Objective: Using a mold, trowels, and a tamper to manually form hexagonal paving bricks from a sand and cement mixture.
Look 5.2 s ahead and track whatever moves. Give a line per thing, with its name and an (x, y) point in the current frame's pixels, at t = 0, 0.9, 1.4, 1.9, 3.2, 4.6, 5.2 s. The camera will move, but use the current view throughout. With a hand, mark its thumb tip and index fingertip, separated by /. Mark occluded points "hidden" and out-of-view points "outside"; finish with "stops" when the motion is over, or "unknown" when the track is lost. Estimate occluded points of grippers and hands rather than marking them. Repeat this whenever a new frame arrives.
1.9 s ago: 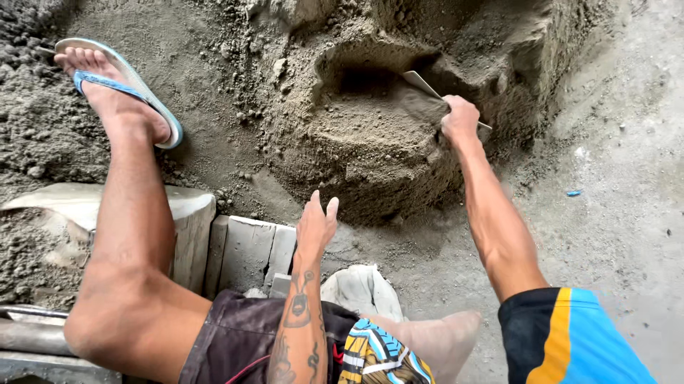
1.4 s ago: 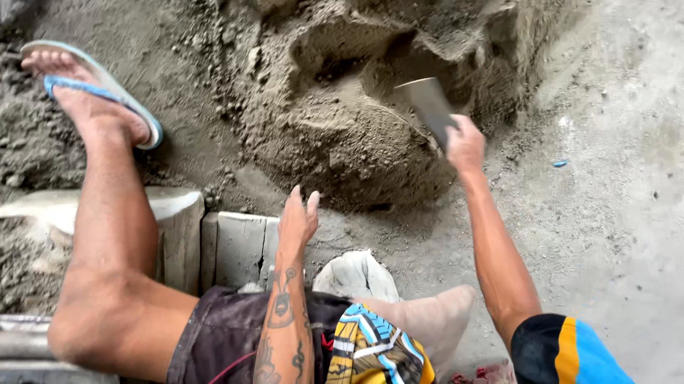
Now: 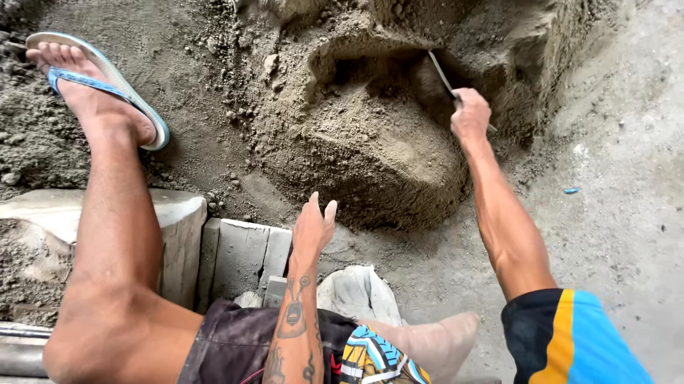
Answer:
flat rectangular metal scraper trowel: (451, 90) (430, 100) (410, 94) (353, 70) (380, 121) (211, 67) (283, 145)
left hand: (332, 202)/(315, 193) (336, 200)/(319, 193) (321, 195)/(305, 189) (317, 193)/(303, 187) (310, 195)/(296, 189) (192, 158)/(201, 160) (168, 184)/(195, 183)
right hand: (457, 99)/(450, 94) (437, 108)/(436, 99) (433, 107)/(419, 97) (366, 80)/(355, 77) (401, 125)/(385, 117) (226, 75)/(210, 83) (288, 154)/(276, 148)

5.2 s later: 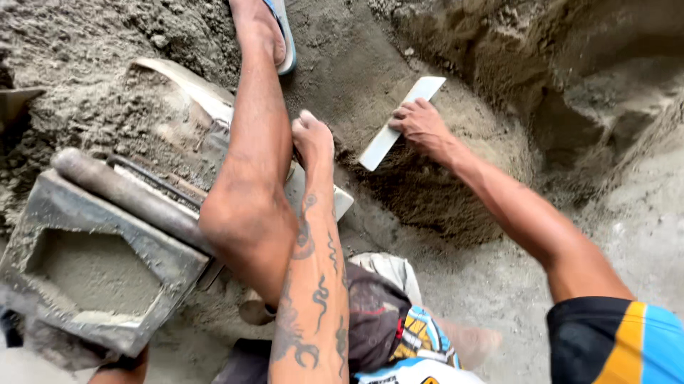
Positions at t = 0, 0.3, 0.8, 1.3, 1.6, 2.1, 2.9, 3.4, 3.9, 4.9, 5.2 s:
flat rectangular metal scraper trowel: (400, 123) (416, 98) (367, 147) (358, 190) (428, 157) (406, 195) (471, 124) (128, 230) (54, 251) (56, 281) (177, 261)
left hand: (305, 113)/(317, 123) (324, 94)/(338, 116) (329, 93)/(339, 108) (351, 99)/(352, 109) (368, 104)/(364, 112) (407, 132)/(390, 133) (317, 174)/(334, 142) outside outside outside outside
right hand: (401, 132)/(392, 122) (424, 115)/(430, 133) (376, 163)/(381, 173) (372, 205)/(373, 209) (438, 178)/(442, 183) (420, 206)/(421, 207) (487, 133)/(472, 142) (115, 237)/(155, 212) (68, 246)/(62, 242) (78, 285)/(91, 277) (157, 259)/(189, 256)

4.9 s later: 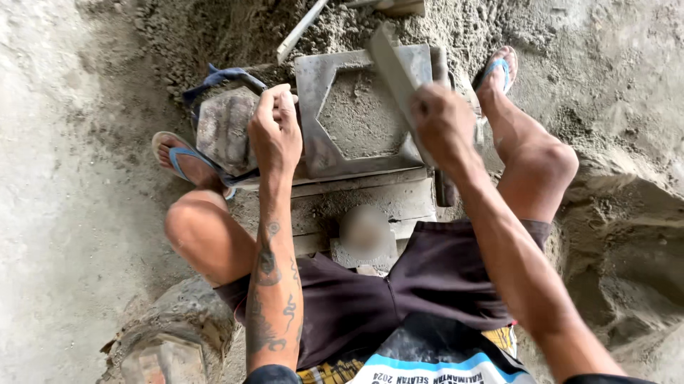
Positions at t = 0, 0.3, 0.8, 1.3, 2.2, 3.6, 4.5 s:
flat rectangular metal scraper trowel: (401, 94) (469, 145) (470, 100) (325, 121) outside (481, 283) (495, 78)
left hand: (285, 93)/(290, 88) (289, 94)/(292, 90) (305, 96)/(306, 91) (256, 83)/(261, 74) outside (549, 233)/(532, 227) (353, 74)/(348, 48)
right hand: (411, 106)/(416, 110) (475, 134)/(469, 151) (470, 94)/(473, 104) (340, 112)/(355, 121) outside (473, 288)/(468, 286) (488, 101)/(496, 85)

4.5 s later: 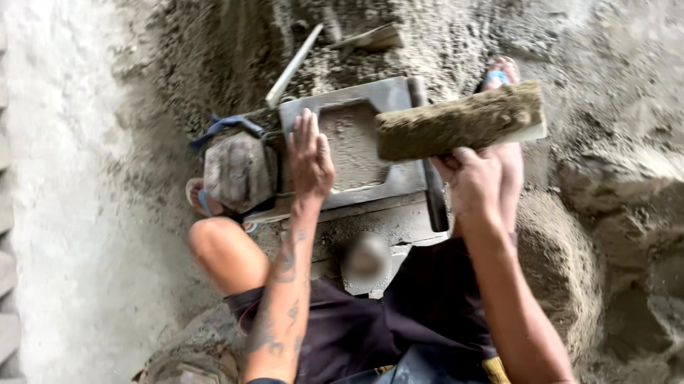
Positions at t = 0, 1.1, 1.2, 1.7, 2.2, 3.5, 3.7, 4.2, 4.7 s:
flat rectangular metal scraper trowel: (462, 123) (371, 90) (370, 90) (370, 86) (377, 81) (435, 147) (389, 132) (349, 130) (351, 139)
left hand: (324, 133)/(320, 109) (372, 158)/(368, 158) (369, 150)/(362, 150) (361, 136)/(357, 126) (386, 147)/(381, 149) (288, 128)/(279, 119) (294, 128)/(286, 120) (291, 130)/(286, 123) (273, 131)/(273, 114)
right hand: (457, 145)/(464, 129) (387, 119)/(388, 123) (388, 119)/(390, 122) (385, 120)/(393, 118) (389, 119)/(396, 118) (436, 152)/(446, 171) (392, 143)/(413, 159) (378, 143)/(376, 143) (361, 153)/(367, 158)

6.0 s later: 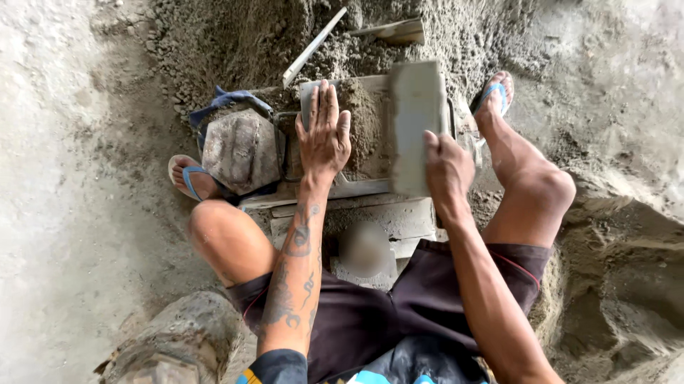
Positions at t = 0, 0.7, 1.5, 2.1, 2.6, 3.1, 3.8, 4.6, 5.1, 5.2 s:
flat rectangular metal scraper trowel: (418, 128) (423, 140) (366, 138) (549, 161) (561, 286) (560, 276) (550, 276) stops
left hand: (347, 111)/(332, 83) (343, 111)/(330, 81) (342, 111)/(327, 80) (615, 143)/(599, 83) (572, 225)/(556, 220) (594, 284)/(597, 268) (649, 254)/(651, 215) (330, 128)/(301, 99) (320, 100)/(294, 67) (340, 102)/(327, 65)
right hand: (422, 131)/(426, 153) (436, 145)/(434, 167) (386, 145)/(379, 155) (578, 182)/(556, 199) (581, 296)/(567, 307) (576, 277)/(561, 280) (644, 246)/(606, 209) (451, 115)/(444, 96) (423, 113)/(440, 74) (417, 119)/(433, 79)

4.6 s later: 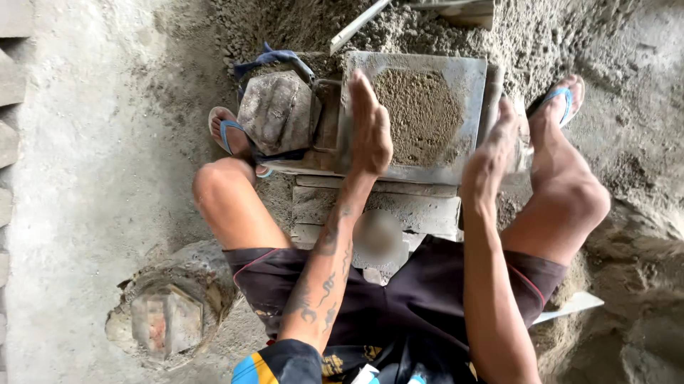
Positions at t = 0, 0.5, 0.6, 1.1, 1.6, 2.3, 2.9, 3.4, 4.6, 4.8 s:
left hand: (376, 107)/(352, 72) (372, 76)/(352, 35) (392, 81)/(387, 38) (394, 64)/(396, 15) (366, 87)/(373, 51) (390, 72)/(395, 41) (389, 89)/(388, 50) (394, 106)/(388, 64) (447, 131)/(447, 83) (342, 92)/(334, 80)
right hand: (513, 115)/(509, 93) (480, 108)/(511, 67) (473, 113)/(502, 72) (498, 115)/(515, 72) (500, 98)/(501, 57) (422, 77)/(411, 48) (441, 105)/(440, 69) (474, 110)/(483, 68) (493, 154)/(487, 103) (405, 66)/(397, 59)

